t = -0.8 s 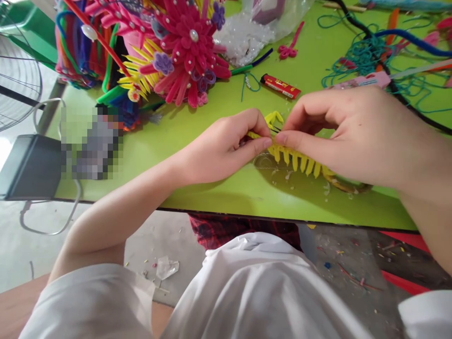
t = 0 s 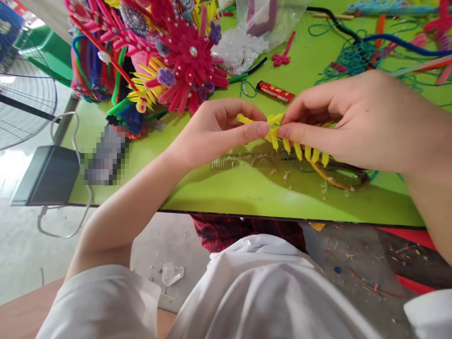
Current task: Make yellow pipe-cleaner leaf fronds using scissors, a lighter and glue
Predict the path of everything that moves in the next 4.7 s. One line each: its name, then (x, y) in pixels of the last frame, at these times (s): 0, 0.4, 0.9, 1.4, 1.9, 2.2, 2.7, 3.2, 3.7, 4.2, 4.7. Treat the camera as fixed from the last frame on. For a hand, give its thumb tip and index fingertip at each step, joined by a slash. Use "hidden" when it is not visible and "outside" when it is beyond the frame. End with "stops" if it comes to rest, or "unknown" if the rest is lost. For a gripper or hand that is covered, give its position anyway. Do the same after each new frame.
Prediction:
yellow pipe-cleaner leaf frond: (293, 145) (295, 139) (307, 141) (304, 143) (292, 146) (283, 145) outside outside outside (301, 15) (257, 72)
left hand: (275, 132)/(264, 126) (217, 58)/(202, 90) (265, 112)/(250, 124) (264, 109)/(266, 114) (288, 156)/(286, 143) (277, 147)/(274, 98) (262, 103)/(235, 61) (262, 85)/(228, 64) (257, 87)/(245, 56) (248, 77)/(234, 76) (265, 102)/(247, 117)
right hand: (280, 132)/(282, 135) (293, 130)/(296, 133) (299, 135)/(297, 130) (298, 137)/(295, 132) unknown

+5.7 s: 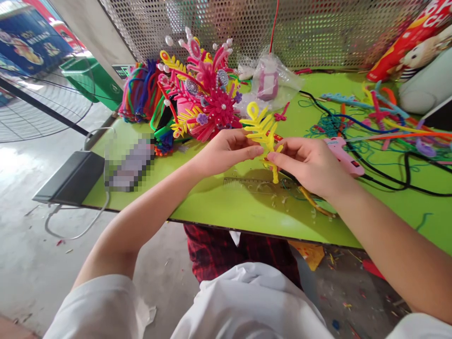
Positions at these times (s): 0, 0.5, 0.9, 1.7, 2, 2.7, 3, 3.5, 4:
yellow pipe-cleaner leaf frond: (264, 137) (264, 146) (268, 138) (259, 134) (265, 142) (272, 143) (266, 154) (255, 183) (265, 186)
left hand: (267, 152)/(266, 153) (268, 155)/(269, 155) (275, 158)/(268, 158) (255, 124)/(252, 131) (265, 136)/(260, 140) (270, 148)/(263, 149) (264, 143)/(251, 151) (257, 159)/(256, 152) (259, 171)/(252, 170)
right hand: (261, 157)/(271, 164) (262, 155)/(271, 161) (266, 148)/(274, 156) (263, 157)/(267, 166) (263, 152)/(264, 152) (266, 143)/(272, 150) (259, 160)/(263, 167) (309, 188)/(309, 191) (268, 197)/(268, 183)

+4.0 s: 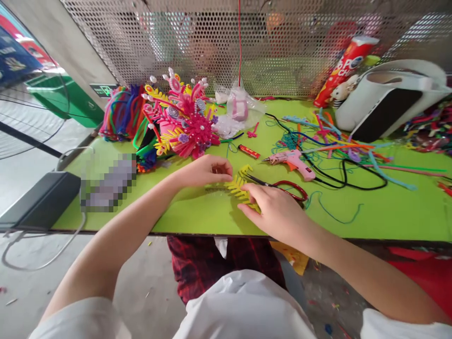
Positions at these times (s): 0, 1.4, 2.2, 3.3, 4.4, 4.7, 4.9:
orange pipe cleaner: (346, 146) hidden (255, 152) (295, 122) (292, 195) (270, 168) (269, 169)
left hand: (234, 180)/(229, 180) (234, 154)/(231, 150) (251, 153)/(251, 152) (261, 156)/(254, 147) (253, 171)/(249, 169) (248, 177)/(249, 178) (245, 176)/(247, 178)

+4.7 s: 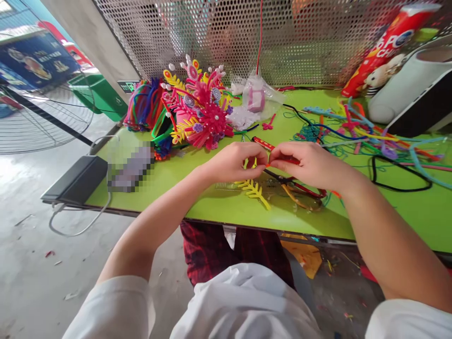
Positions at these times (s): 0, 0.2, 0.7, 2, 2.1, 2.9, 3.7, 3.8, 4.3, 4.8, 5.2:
orange pipe cleaner: (286, 159) (284, 160) (287, 158) (282, 150) (283, 149) (260, 169) (265, 147) (264, 150) (259, 152) (260, 145) (264, 130)
red-and-yellow-handled scissors: (292, 186) (292, 186) (292, 186) (292, 186) (292, 186) (292, 186) (293, 185) (289, 181) (285, 177) (293, 183) (299, 194)
left hand: (261, 167)/(262, 169) (258, 167)/(260, 168) (260, 162)/(262, 165) (265, 146)/(270, 147) (263, 148)/(271, 146) (276, 142)/(270, 146) (274, 149)/(272, 153) (272, 151)/(272, 154) (269, 149)/(275, 147) (274, 145)/(274, 143) (270, 139)/(267, 138)
right hand: (269, 165)/(270, 166) (268, 165)/(269, 165) (265, 162)/(268, 163) (273, 146)/(272, 149) (274, 145)/(272, 148) (279, 149)/(270, 141) (271, 180)/(274, 191) (268, 177)/(269, 188) (264, 178)/(277, 199) (289, 189)/(298, 195) (264, 142)/(263, 139)

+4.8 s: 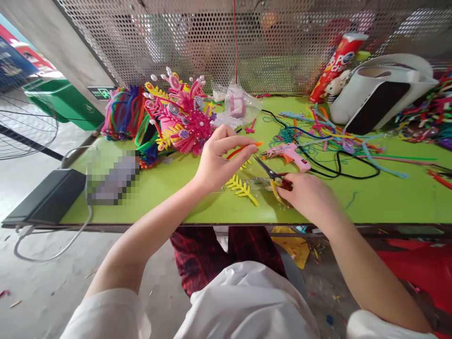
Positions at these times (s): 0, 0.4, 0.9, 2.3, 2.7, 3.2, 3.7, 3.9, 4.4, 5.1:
orange pipe cleaner: (244, 148) (246, 134) (259, 145) (259, 158) (252, 150) (261, 151) (256, 157) (254, 160) (260, 156) (263, 156)
left hand: (256, 147)/(256, 145) (252, 141)/(250, 141) (250, 146)/(247, 147) (247, 165)/(248, 165) (249, 154)/(248, 154) (248, 138)/(248, 148) (243, 160)/(247, 158) (241, 163)/(243, 165) (244, 144)/(246, 147) (246, 155)/(246, 158)
right hand: (273, 185)/(281, 190) (247, 145)/(247, 142) (256, 146)/(252, 144) (254, 158)/(256, 157) (255, 153)/(255, 154) (253, 144)/(255, 153) (250, 159)/(248, 160) (250, 161)/(247, 163) (248, 152)/(247, 153) (253, 161)/(252, 161)

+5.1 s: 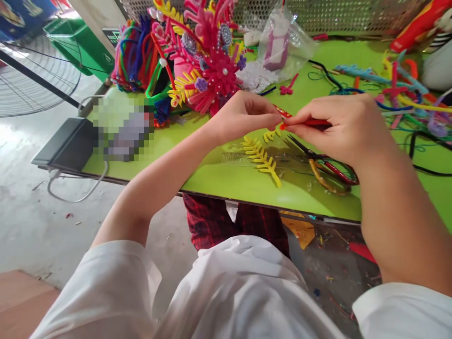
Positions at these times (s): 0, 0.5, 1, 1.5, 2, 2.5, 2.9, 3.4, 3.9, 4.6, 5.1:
orange pipe cleaner: (307, 122) (305, 129) (304, 126) (305, 132) (304, 122) (308, 123) (302, 123) (307, 117) (308, 121) (293, 69) (289, 17)
red-and-yellow-handled scissors: (321, 165) (321, 165) (321, 165) (321, 165) (321, 165) (321, 165) (321, 165) (321, 165) (321, 165) (316, 163) (301, 108)
left hand: (281, 120)/(279, 125) (281, 140)/(277, 140) (280, 102)/(275, 117) (281, 148)/(276, 147) (280, 104)/(276, 113) (278, 123)/(274, 127) (281, 132)/(277, 133) (283, 95)/(283, 103) (286, 123)/(280, 128) (264, 57)/(259, 71) (251, 28)/(237, 59)
right hand: (289, 129)/(286, 130) (288, 134)/(287, 134) (279, 114)/(282, 122) (287, 140)/(286, 142) (286, 114)/(286, 122) (283, 120)/(281, 126) (284, 128)/(281, 128) (289, 102)/(284, 115) (285, 122)/(285, 125) (318, 172)/(329, 171) (285, 126)/(291, 123)

